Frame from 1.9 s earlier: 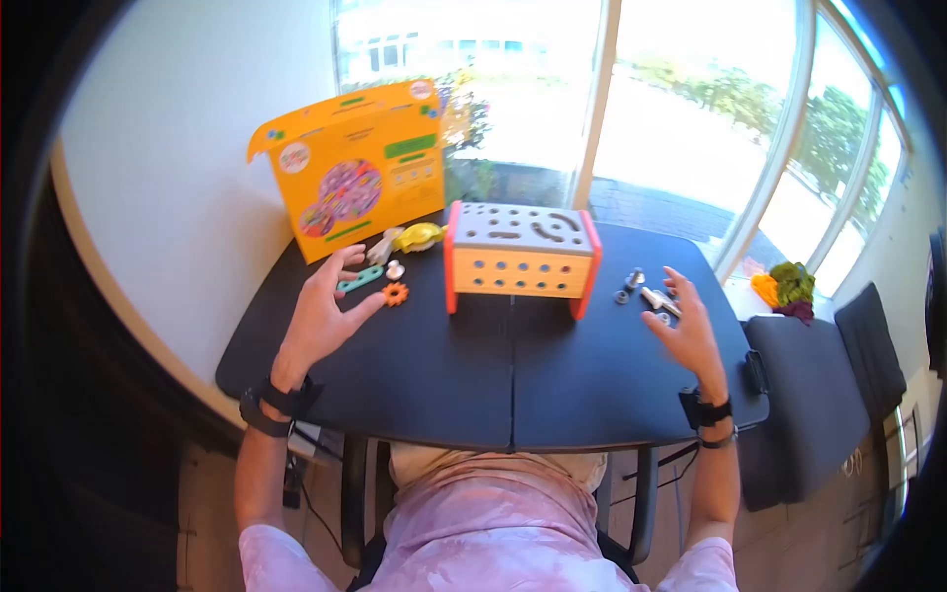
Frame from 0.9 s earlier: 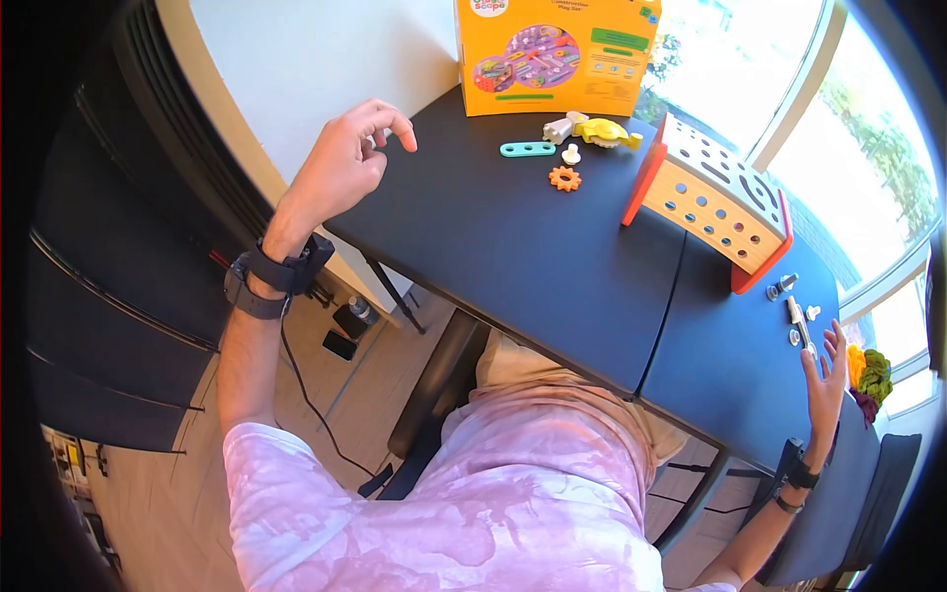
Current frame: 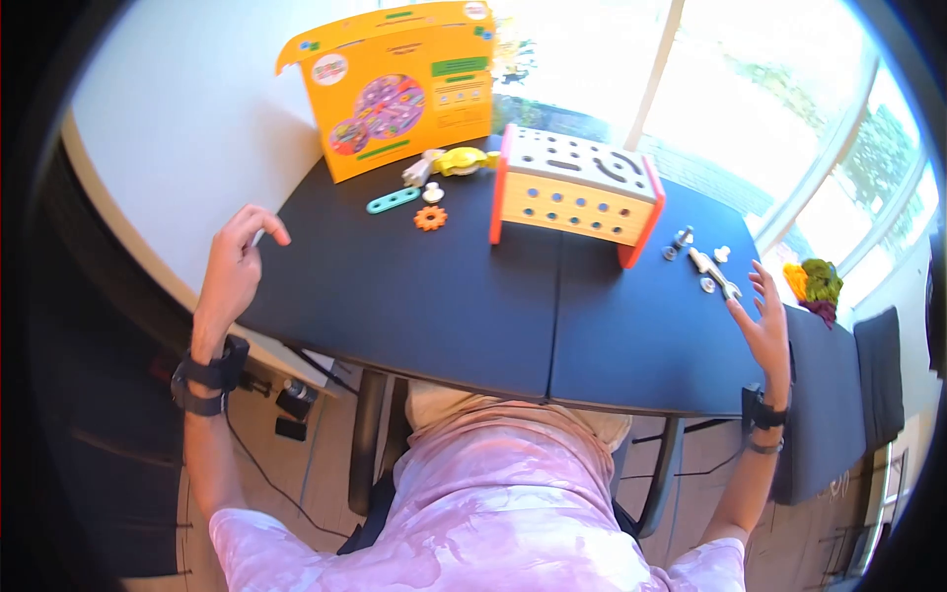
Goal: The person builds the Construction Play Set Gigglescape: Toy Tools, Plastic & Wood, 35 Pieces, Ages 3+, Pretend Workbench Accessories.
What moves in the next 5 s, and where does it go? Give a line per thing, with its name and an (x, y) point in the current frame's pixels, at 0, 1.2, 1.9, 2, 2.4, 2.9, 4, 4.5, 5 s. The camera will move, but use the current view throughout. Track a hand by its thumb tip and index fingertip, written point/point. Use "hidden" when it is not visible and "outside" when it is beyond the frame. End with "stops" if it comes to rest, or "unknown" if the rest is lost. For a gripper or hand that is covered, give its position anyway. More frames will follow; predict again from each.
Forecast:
wooden toy workbench with red ends: (576, 192) (576, 192) (593, 180) (597, 178) (597, 185) (604, 197) (637, 208) stops
left hand: (247, 255)/(272, 243) (448, 209)/(445, 167) (520, 210)/(518, 189) (526, 196)/(521, 178) (533, 150)/(541, 167) (532, 236)/(530, 220) (563, 276)/(567, 237) (566, 278)/(565, 242) (522, 241)/(521, 211)
right hand: (731, 303)/(753, 262) (675, 266)/(694, 226) (665, 224)/(669, 206) (671, 216)/(674, 198) (676, 185)/(673, 185) (669, 219)/(668, 220) (684, 257)/(688, 246) (685, 267)/(686, 247) (726, 270)/(726, 260)

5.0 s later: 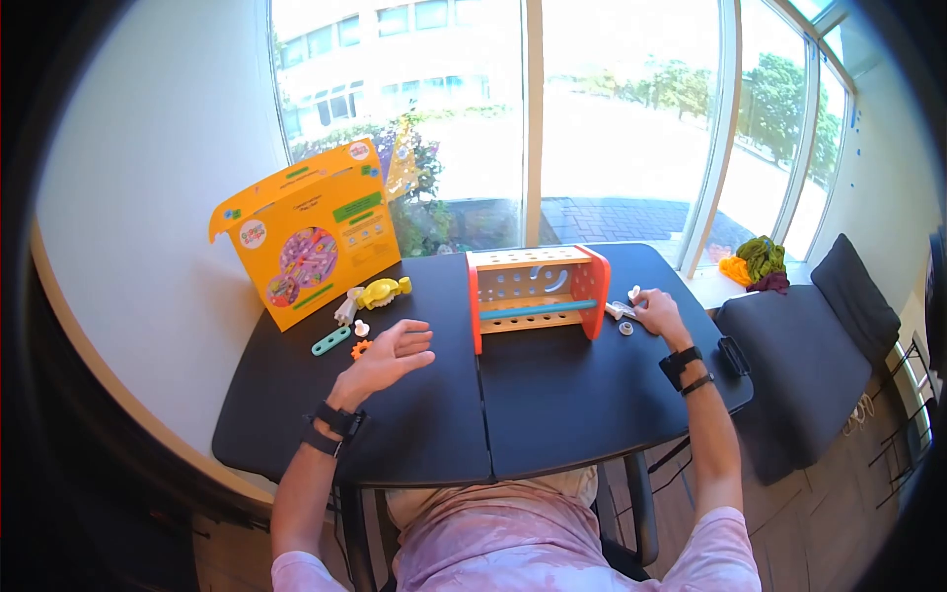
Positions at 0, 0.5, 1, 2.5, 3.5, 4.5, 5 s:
white toy wrench: (624, 311) (649, 330) (653, 308) (620, 277) (620, 288) (586, 358) (524, 400)
white toy nut: hidden (608, 317) (608, 317) hidden (617, 313) (564, 381) (498, 407)
left hand: (432, 356)/(429, 329) (338, 330)/(341, 312) (340, 342)/(344, 328) (361, 354)/(367, 342) (361, 370)/(372, 360) (421, 395)/(434, 376) (499, 424)/(501, 395)
right hand: (637, 308)/(636, 298) (665, 323)/(663, 320) (661, 313)/(664, 305) (617, 291)/(623, 289) (618, 314)/(626, 308) (571, 389)/(569, 377) (510, 419)/(505, 399)

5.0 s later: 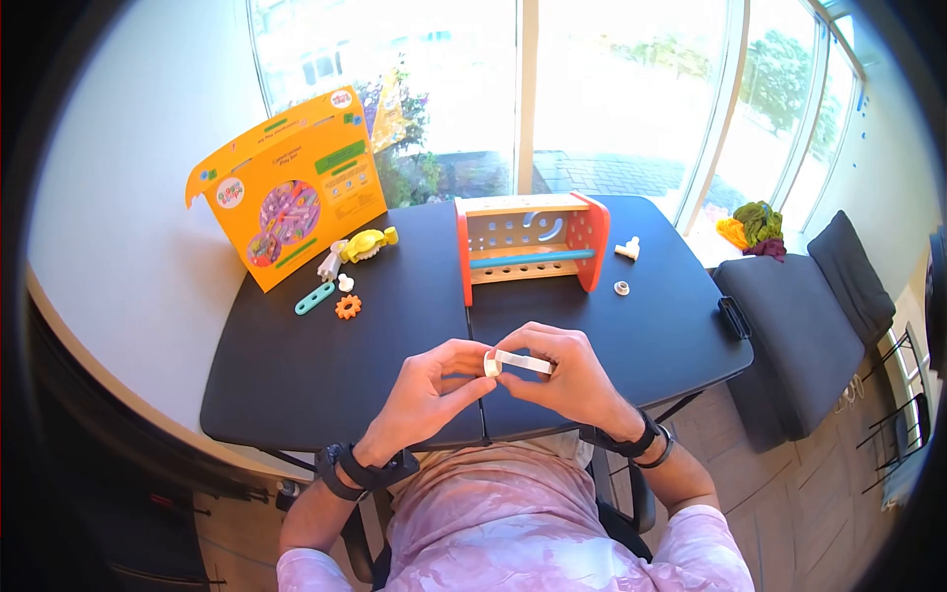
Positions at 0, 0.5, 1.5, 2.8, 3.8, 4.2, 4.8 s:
white toy wrench: (522, 361) (496, 356) (504, 378) (479, 368) (505, 341) (515, 324) (494, 258)
white toy nut: (490, 364) (459, 349) (467, 354) (456, 351) (491, 305) (501, 291) (478, 236)
white toy bolt: (345, 283) (345, 283) (345, 283) (345, 283) hidden hidden (403, 265)
left hand: (491, 384)/(493, 351) (464, 368)/(453, 339) (452, 360)/(454, 346) (458, 363)/(441, 333) (356, 282)/(344, 265) (352, 281)/(347, 275) (405, 253)/(412, 252)
right hand: (503, 378)/(498, 355) (507, 370)/(503, 360) (506, 375)/(489, 381) (494, 388)/(476, 367) (520, 350)/(497, 340) (530, 333)/(509, 321) (497, 245)/(489, 253)

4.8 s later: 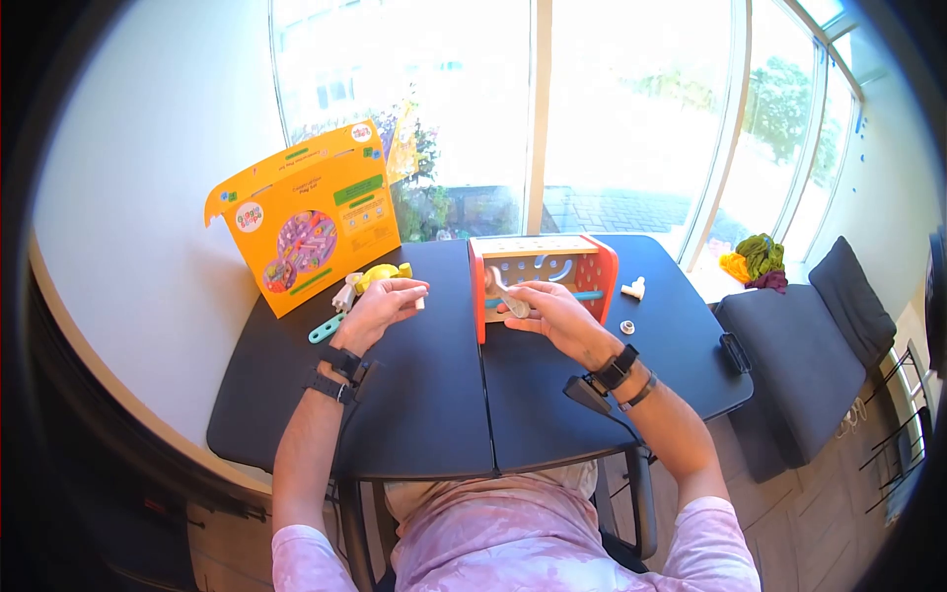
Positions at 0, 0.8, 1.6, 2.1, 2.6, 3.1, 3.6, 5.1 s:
white toy wrench: (509, 299) (499, 283) stops
white toy bolt: (419, 302) (445, 290) (468, 290) stops
left hand: (423, 290)/(429, 290) (434, 288)/(435, 287) (464, 284)/(465, 287) (465, 284)/(468, 288) (463, 280)/(460, 276) (466, 289)/(461, 277) stops
right hand: (512, 287)/(504, 294) (495, 271)/(497, 285) stops

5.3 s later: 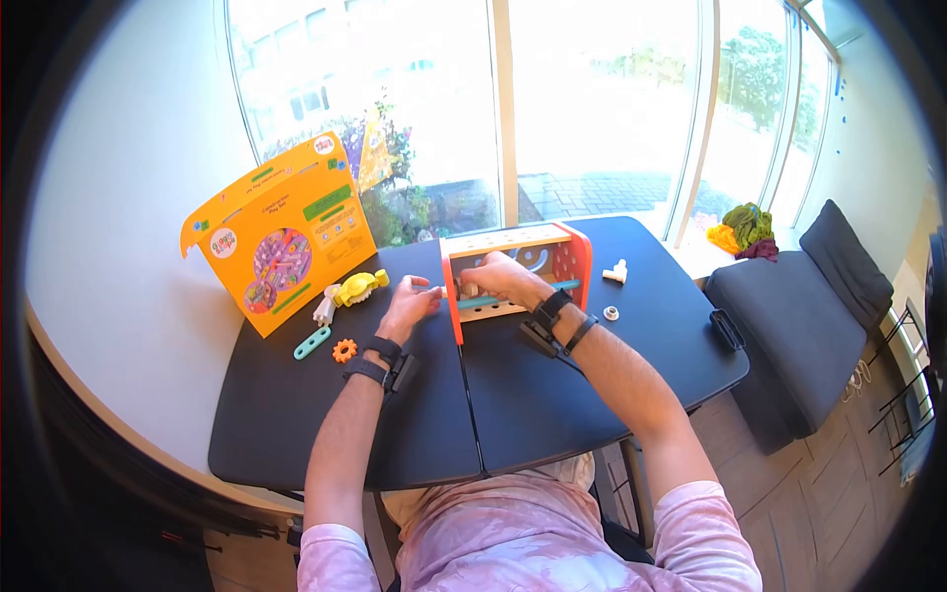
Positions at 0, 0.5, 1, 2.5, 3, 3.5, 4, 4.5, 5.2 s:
wooden toy workbench with red ends: (515, 275) (515, 275) (515, 275) (513, 278) (462, 292) (454, 294) stops
white toy wrench: (471, 287) (471, 287) hidden (593, 223) (539, 233) (540, 229) (515, 267) (451, 364) (454, 360)
left hand: (439, 287)/(429, 283) (410, 286)/(400, 279) (397, 295)/(392, 292) (435, 290)/(444, 277) (372, 299)/(387, 296) (378, 308)/(381, 294) (379, 308)/(368, 285) (452, 371)/(465, 354) (460, 369)/(471, 360)
right hand: (462, 275)/(477, 290) (461, 277)/(480, 288) (458, 286)/(483, 282) (590, 233)/(585, 239) (543, 249)/(539, 253) (544, 248)/(543, 249) (524, 291)/(527, 280) (464, 377)/(458, 379) (576, 270)/(571, 258)

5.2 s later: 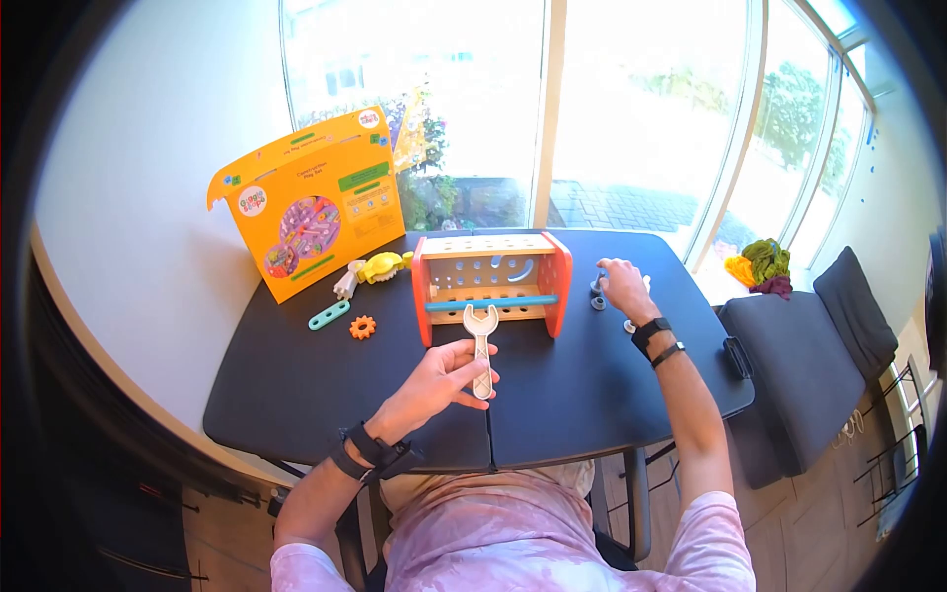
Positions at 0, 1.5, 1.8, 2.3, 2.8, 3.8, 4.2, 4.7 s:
white toy wrench: (481, 349) (494, 336) (491, 330) (492, 333) (499, 344) (519, 341) (515, 319) (517, 288)
grey toy nut: (598, 302) (550, 300) (524, 315) (522, 323) (522, 310) (525, 303) (511, 286) (510, 263)
left hand: (487, 359)/(496, 352) (467, 358)/(485, 321) (452, 356)/(476, 316) (452, 356)/(480, 321) (502, 373)/(508, 344) (510, 346)/(536, 340) (509, 325)/(528, 325) (517, 293)/(529, 297)
right hand: (603, 279)/(600, 266) (563, 295)/(550, 297) (542, 310)/(528, 316) (535, 311)/(520, 321) (530, 314)/(529, 318) (538, 295)/(532, 297) (604, 251)/(602, 246) (604, 287)/(594, 286)

